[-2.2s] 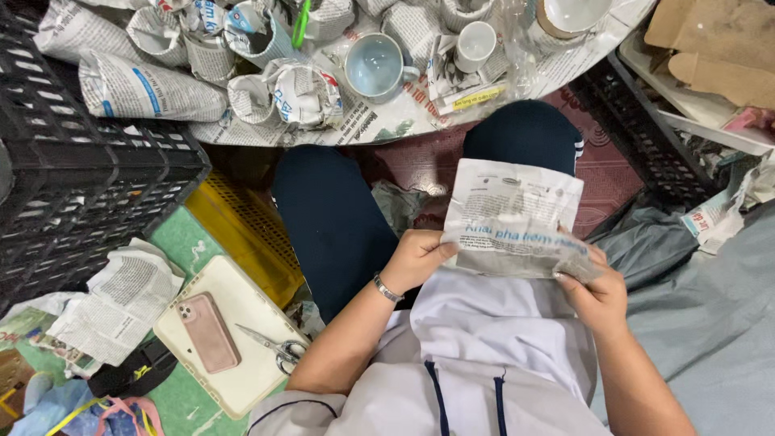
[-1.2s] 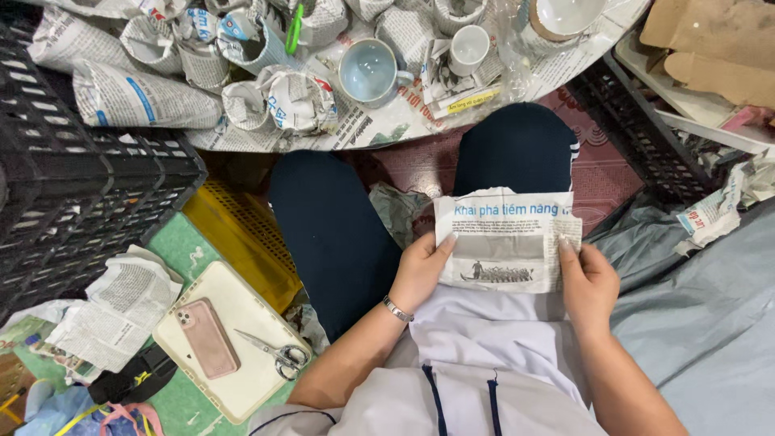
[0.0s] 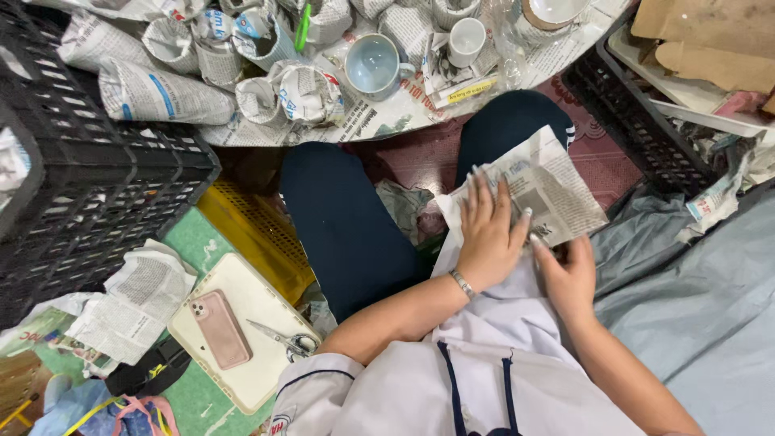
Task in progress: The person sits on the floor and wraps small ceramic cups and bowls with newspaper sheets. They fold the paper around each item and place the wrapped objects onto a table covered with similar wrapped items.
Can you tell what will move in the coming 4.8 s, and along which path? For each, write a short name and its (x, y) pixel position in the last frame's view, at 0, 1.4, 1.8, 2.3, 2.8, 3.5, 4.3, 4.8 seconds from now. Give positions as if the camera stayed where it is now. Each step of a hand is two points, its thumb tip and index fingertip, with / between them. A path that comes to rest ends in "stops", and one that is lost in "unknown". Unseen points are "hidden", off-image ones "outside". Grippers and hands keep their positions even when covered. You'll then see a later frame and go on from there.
newspaper sheet: (533, 194) (509, 213) (520, 219) (520, 212) (517, 207) (517, 203) (528, 221) (522, 213)
left hand: (526, 225)/(500, 182) (480, 204)/(468, 168) (504, 228)/(518, 194) (506, 230)/(511, 187) (494, 228)/(523, 199) (492, 220)/(514, 182) (509, 215)/(515, 217) (503, 215)/(517, 189)
right hand: (540, 251)/(552, 236) (554, 223)/(553, 215) (560, 226)/(560, 225) (558, 237)/(556, 231) (577, 218)/(562, 199) (544, 224)/(539, 231) (558, 242)/(568, 198) (546, 209)/(559, 195)

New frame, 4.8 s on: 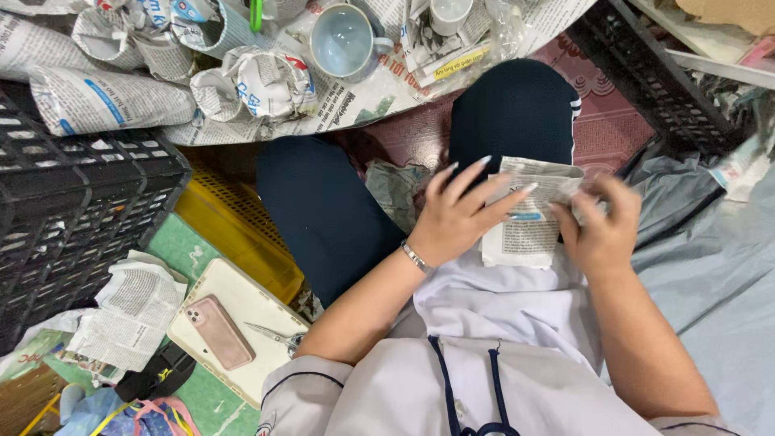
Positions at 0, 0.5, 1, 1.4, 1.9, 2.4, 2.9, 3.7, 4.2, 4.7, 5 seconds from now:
newspaper sheet: (528, 212) (527, 210) (516, 217) (516, 213) (512, 196) (506, 207) (449, 147) (410, 60) (423, 58) (419, 46) (416, 45)
small white cup: (449, 11) (449, 11) (449, 11) (449, 11) (449, 11) (449, 11) (449, 11) outside outside (439, 16) (441, 23)
left hand: (507, 214)/(522, 189) (513, 208)/(526, 151) (495, 186)/(480, 176) (493, 180)/(468, 192) (492, 245)/(492, 212) (485, 218)/(465, 211) (441, 165)/(450, 165) (407, 83)/(422, 102) (418, 77)/(426, 87) (422, 77)/(394, 65) (419, 88)/(386, 65)
right hand: (556, 204)/(570, 190) (556, 234)/(537, 219) (553, 232)/(528, 218) (556, 241)/(530, 225) (554, 206)/(554, 194) (531, 206)/(554, 190) (489, 148)/(496, 118) (469, 40)/(463, 18) (468, 42)/(472, 28) (451, 54)/(451, 41) (450, 53)/(453, 43)

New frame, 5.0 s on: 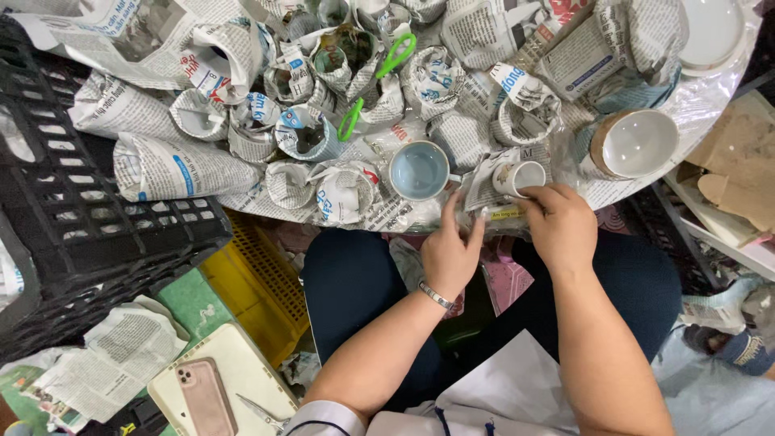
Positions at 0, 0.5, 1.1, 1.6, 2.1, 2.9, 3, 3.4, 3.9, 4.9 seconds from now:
newspaper-wrapped cup with blue lettering: (527, 110) (527, 110) (527, 110) (527, 110) (531, 88) (464, 326) (468, 332) (484, 330) (463, 301) (455, 310)
left hand: (484, 220)/(456, 189) (502, 235)/(464, 185) (499, 233)/(485, 191) (501, 243)/(492, 214) (499, 259)/(500, 237) (444, 343)/(442, 283) (445, 353)/(439, 281) (449, 375)/(441, 286) (435, 301)/(455, 289) (428, 300)/(455, 289)
right hand: (520, 199)/(525, 190) (527, 205)/(534, 193) (521, 191)/(529, 178) (512, 153)/(562, 93) (501, 128)/(556, 67) (503, 347)/(498, 332) (510, 347)/(504, 334) (545, 344)/(532, 342) (521, 377)/(530, 361) (471, 355)/(473, 328)

